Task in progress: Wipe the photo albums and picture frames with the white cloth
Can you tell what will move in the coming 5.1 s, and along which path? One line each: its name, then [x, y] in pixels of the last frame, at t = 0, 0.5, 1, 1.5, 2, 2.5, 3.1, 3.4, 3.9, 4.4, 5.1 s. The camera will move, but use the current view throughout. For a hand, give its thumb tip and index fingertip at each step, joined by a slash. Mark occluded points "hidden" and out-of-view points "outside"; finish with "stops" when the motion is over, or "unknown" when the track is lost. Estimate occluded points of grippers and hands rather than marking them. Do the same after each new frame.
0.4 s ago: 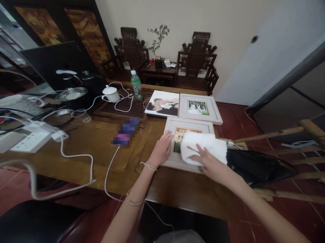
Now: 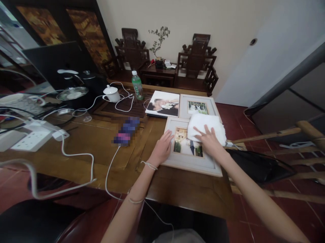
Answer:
white cloth: [206, 130] [201, 159] [202, 133] [196, 156] [201, 128] [189, 154] [190, 121] [214, 124] [213, 160] [203, 122] [193, 146]
right hand: [208, 141]/[193, 135] [206, 180]/[182, 169] [199, 145]/[186, 138] [200, 175]/[179, 167] [199, 141]/[186, 137] [187, 172]/[173, 166] [181, 130]/[178, 129] [206, 132]/[199, 132] [215, 182]/[193, 175] [201, 133]/[188, 129] [191, 161]/[176, 152]

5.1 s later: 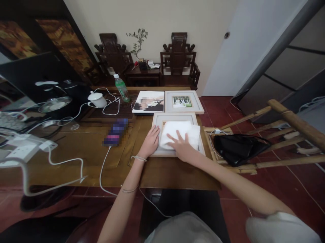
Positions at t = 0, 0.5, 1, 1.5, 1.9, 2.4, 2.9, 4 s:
white cloth: [180, 135] [172, 132] [190, 140] [197, 140] [193, 120] [191, 146] [189, 114] [185, 115]
left hand: [159, 136]/[163, 128] [156, 131]/[157, 123] [160, 134]/[162, 129] stops
right hand: [179, 148]/[165, 143] [171, 145]/[159, 145] [185, 153]/[175, 152] [194, 155]/[183, 151] [192, 130]/[181, 125] [193, 162]/[175, 155] [185, 124]/[175, 118] [180, 126]/[170, 122]

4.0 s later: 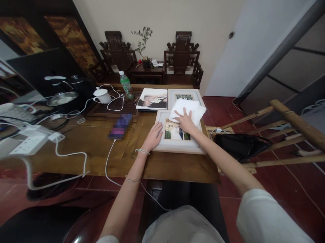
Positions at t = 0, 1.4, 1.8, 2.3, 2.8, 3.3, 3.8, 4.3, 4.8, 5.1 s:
white cloth: [187, 113] [184, 111] [204, 126] [193, 120] [192, 140] [192, 118] [185, 148] [190, 116] [186, 135] [190, 136]
right hand: [182, 123]/[173, 119] [178, 117]/[174, 118] [201, 136]/[193, 135] [191, 130]/[180, 126] [191, 154]/[176, 150] [190, 129]/[179, 124] [188, 164]/[170, 159] [184, 126]/[174, 121] [185, 148]/[172, 146] [185, 149]/[175, 147]

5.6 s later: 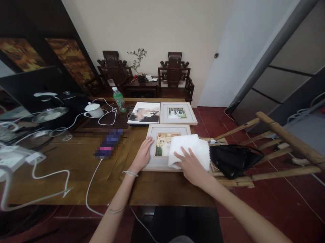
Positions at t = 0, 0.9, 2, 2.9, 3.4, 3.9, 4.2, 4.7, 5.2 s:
white cloth: [189, 152] [187, 156] [183, 145] [179, 157] [185, 133] [165, 154] [167, 132] [192, 132] [185, 138]
right hand: [185, 168]/[174, 166] [187, 173]/[172, 167] [183, 159]/[169, 154] [179, 172]/[164, 167] [178, 146]/[170, 140] [162, 169]/[151, 166] [162, 143]/[155, 140] [188, 145]/[180, 142] [190, 149]/[174, 144]

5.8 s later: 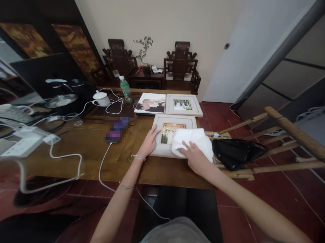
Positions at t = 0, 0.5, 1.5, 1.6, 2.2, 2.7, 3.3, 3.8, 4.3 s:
white cloth: [192, 144] [189, 120] [188, 119] [187, 118] [173, 138] [172, 134] [179, 139] [198, 145] [193, 124]
left hand: [155, 138]/[162, 131] [155, 138]/[162, 131] [157, 136]/[162, 130] [157, 136]/[162, 130] [157, 132]/[159, 126] [157, 132]/[159, 125] [156, 136]/[162, 130] stops
right hand: [190, 157]/[178, 148] [187, 130]/[178, 122] [184, 129]/[175, 122] [182, 129]/[173, 123] [170, 150]/[159, 148] [169, 147]/[160, 146] [173, 152]/[165, 152] [196, 160]/[183, 152] [191, 133]/[181, 128]

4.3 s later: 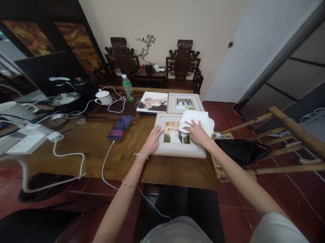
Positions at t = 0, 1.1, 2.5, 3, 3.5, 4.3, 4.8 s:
white cloth: [196, 124] [172, 115] [192, 117] [193, 147] [195, 119] [191, 124] [189, 141]
right hand: [194, 133]/[183, 128] [170, 124]/[160, 120] [193, 126]/[182, 121] [198, 160]/[177, 155] [194, 129]/[184, 124] [190, 135]/[178, 128] [192, 155]/[173, 153]

